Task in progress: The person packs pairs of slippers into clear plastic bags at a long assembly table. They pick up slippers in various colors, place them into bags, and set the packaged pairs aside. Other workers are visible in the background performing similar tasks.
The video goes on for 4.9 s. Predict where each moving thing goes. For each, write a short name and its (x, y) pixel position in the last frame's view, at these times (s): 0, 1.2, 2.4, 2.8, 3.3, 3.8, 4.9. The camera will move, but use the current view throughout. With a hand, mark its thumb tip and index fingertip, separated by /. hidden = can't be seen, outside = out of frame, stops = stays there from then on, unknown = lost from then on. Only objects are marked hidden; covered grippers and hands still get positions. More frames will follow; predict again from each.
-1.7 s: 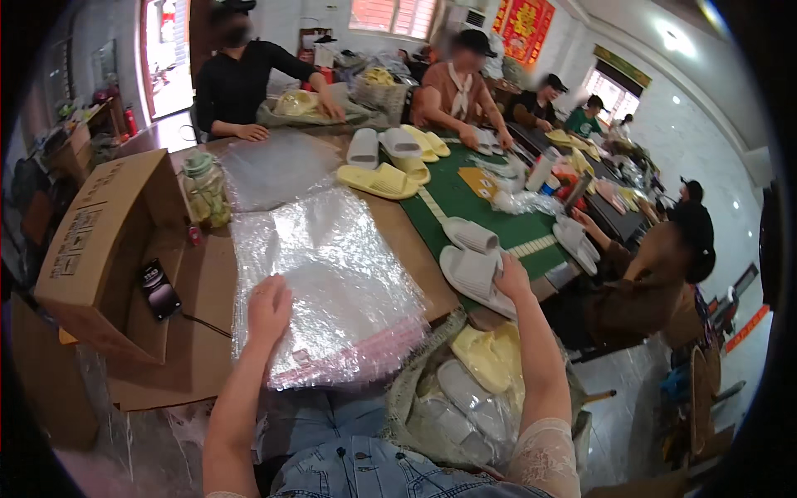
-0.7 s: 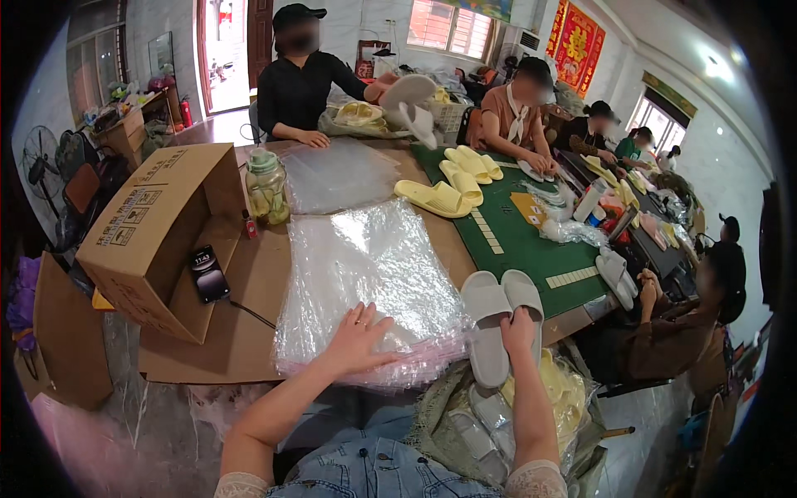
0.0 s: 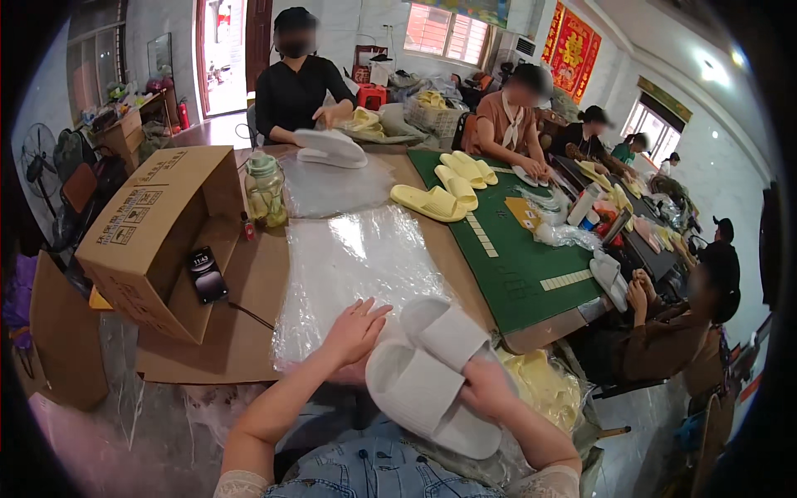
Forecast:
pair of grey slippers: (436, 375) (376, 286) (376, 299) stops
clear plastic bag: (359, 289) (366, 290) (374, 301) stops
left hand: (379, 321)/(385, 307) (387, 363)/(401, 338) (342, 298)/(330, 272) stops
right hand: (460, 382)/(462, 367) (371, 291)/(382, 286) stops

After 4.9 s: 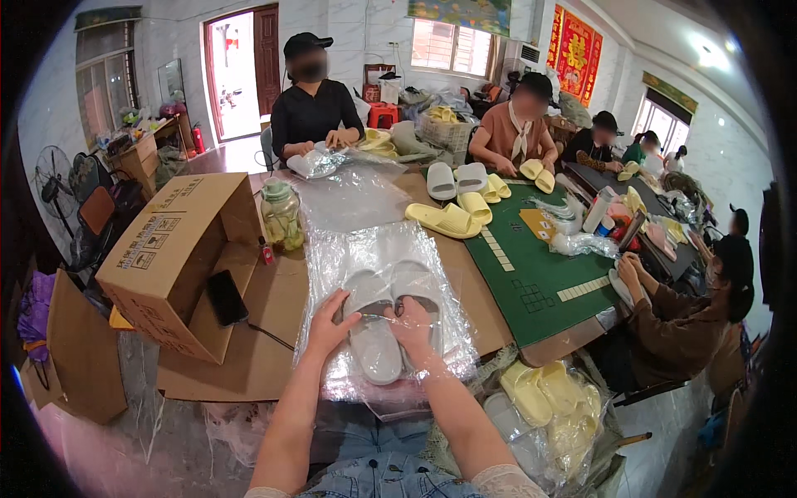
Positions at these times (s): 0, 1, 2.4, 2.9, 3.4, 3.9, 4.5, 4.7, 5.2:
left hand: (359, 317)/(347, 292) (358, 317)/(347, 293) (359, 317)/(347, 293) (358, 317)/(347, 293) (358, 317)/(347, 292) (359, 317)/(347, 293) (359, 316)/(347, 292) (359, 315)/(348, 292) (347, 306)/(346, 295)
right hand: (388, 309)/(401, 310) (388, 309)/(401, 310) (388, 309)/(401, 311) (388, 310)/(401, 310) (388, 310)/(401, 310) (388, 310)/(401, 309) (389, 394)/(391, 383) (401, 320)/(417, 324) (393, 316)/(404, 318)

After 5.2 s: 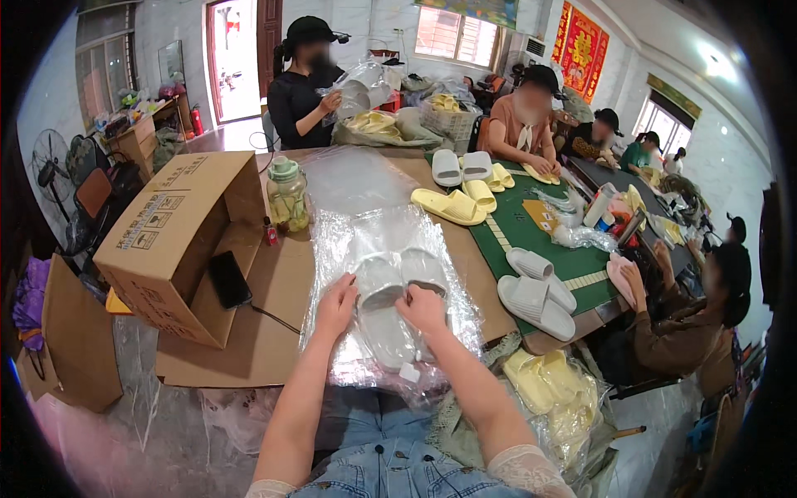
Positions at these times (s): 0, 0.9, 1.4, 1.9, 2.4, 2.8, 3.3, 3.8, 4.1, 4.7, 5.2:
pair of grey slippers: (400, 305) (462, 343) (577, 419) (558, 441) (569, 406) stops
pair of grey slippers: (538, 294) (538, 294) (538, 294) (538, 294) (537, 290) (519, 297) (509, 326) (444, 363) (404, 358) (409, 355) (397, 300)
clear plastic bag: (397, 305) (476, 342) (590, 414) (579, 412) (585, 393) stops
left hand: (354, 289)/(353, 278) (333, 281)/(344, 283) (340, 284)/(346, 284) (345, 287)/(348, 285) (355, 291)/(357, 288) (395, 343)/(393, 312) (390, 325)/(393, 312) (405, 325)/(410, 309) (413, 334)/(420, 318) (420, 345)/(432, 325) (429, 362)/(442, 334)
right hand: (400, 300)/(411, 302) (457, 339)/(464, 334) (583, 411)/(589, 416) (573, 398)/(582, 403) (541, 291)/(545, 282) (526, 298)/(532, 293) (520, 328)/(520, 313) (444, 354)/(454, 348) (411, 349)/(415, 341) (418, 353)/(420, 341) (395, 292)/(404, 289)

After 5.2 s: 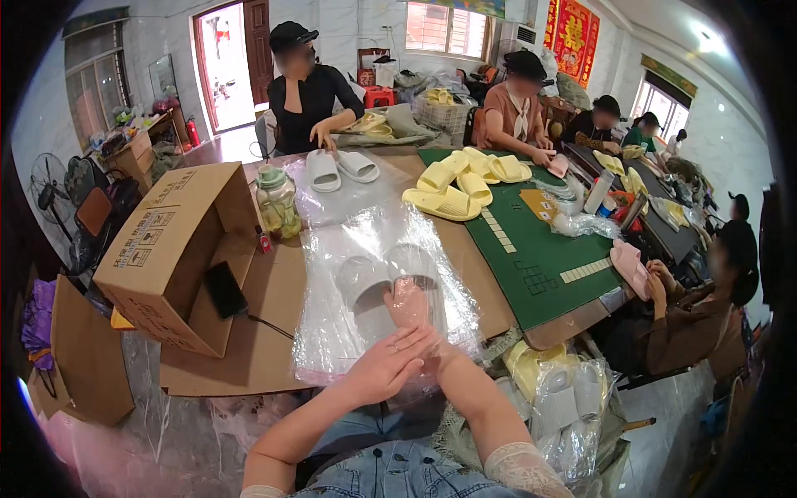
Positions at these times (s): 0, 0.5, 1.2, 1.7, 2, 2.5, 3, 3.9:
left hand: (420, 365)/(432, 335) (374, 321)/(368, 291) (353, 310)/(350, 292) (347, 306)/(347, 292) stops

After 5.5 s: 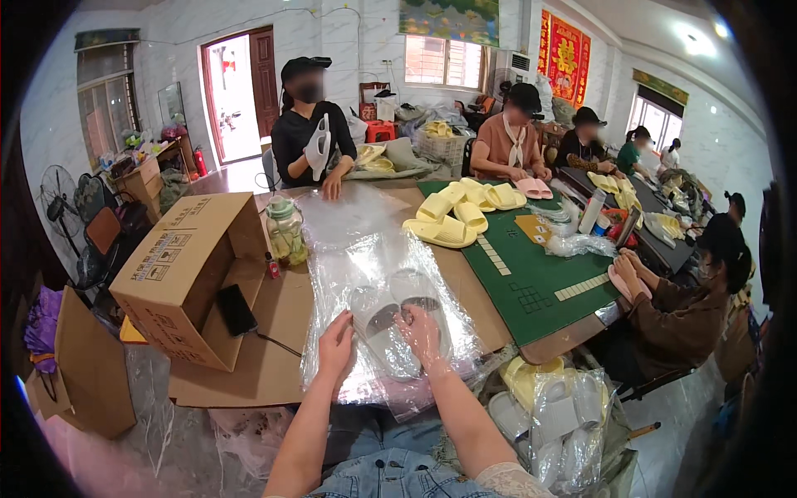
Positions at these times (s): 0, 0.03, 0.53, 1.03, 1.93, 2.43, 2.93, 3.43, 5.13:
pair of grey slippers: (397, 321) (397, 321) (398, 320) (398, 320) (398, 320) (398, 321) (398, 322) (395, 321) (579, 426)
clear plastic bag: (394, 324) (393, 324) (395, 322) (396, 322) (394, 323) (394, 323) (393, 324) (391, 324) (586, 423)
right hand: (397, 316)/(407, 308) (397, 316)/(406, 309) (397, 316)/(406, 308) (397, 316)/(406, 309) (396, 316)/(406, 309) (397, 315)/(406, 309) (399, 347)/(408, 326) (406, 324)/(415, 321) (582, 444)/(589, 444)

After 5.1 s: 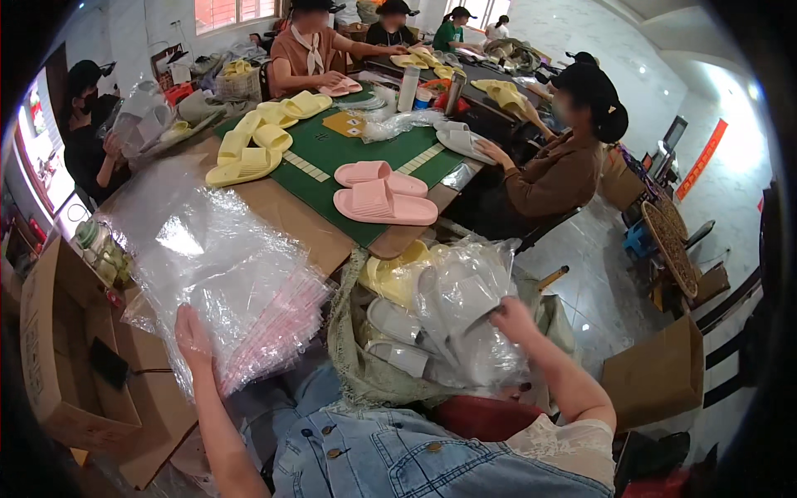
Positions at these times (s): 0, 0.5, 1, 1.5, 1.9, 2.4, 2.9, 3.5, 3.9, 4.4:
pair of grey slippers: (467, 311) (387, 314) stops
pair of pink slippers: (384, 194) (384, 194) (346, 223) (289, 284) (248, 263) (261, 254) (301, 266) (299, 323) (270, 320) (250, 312)
clear plastic bag: (470, 311) (368, 317) stops
clear plastic bag: (227, 284) (227, 284) (227, 284) (220, 290) (225, 289) (213, 298) (215, 297) (212, 289) (205, 291) (204, 295)
left hand: (191, 317)/(184, 308) (195, 319)/(182, 307) (211, 287)/(173, 261) (213, 283)/(190, 281) (217, 282)/(192, 270) (247, 320)/(224, 288) (246, 328)/(237, 293) (221, 302)/(226, 286) (246, 302)/(252, 283) (246, 316)/(248, 290)
right hand: (490, 314)/(498, 310) (473, 243)/(479, 246) (348, 214)/(344, 205) (286, 274)/(271, 268) (247, 237)/(242, 236) (263, 238)/(261, 233) (305, 251)/(294, 241) (299, 312)/(293, 305) (271, 307)/(267, 297) (252, 308)/(243, 296)

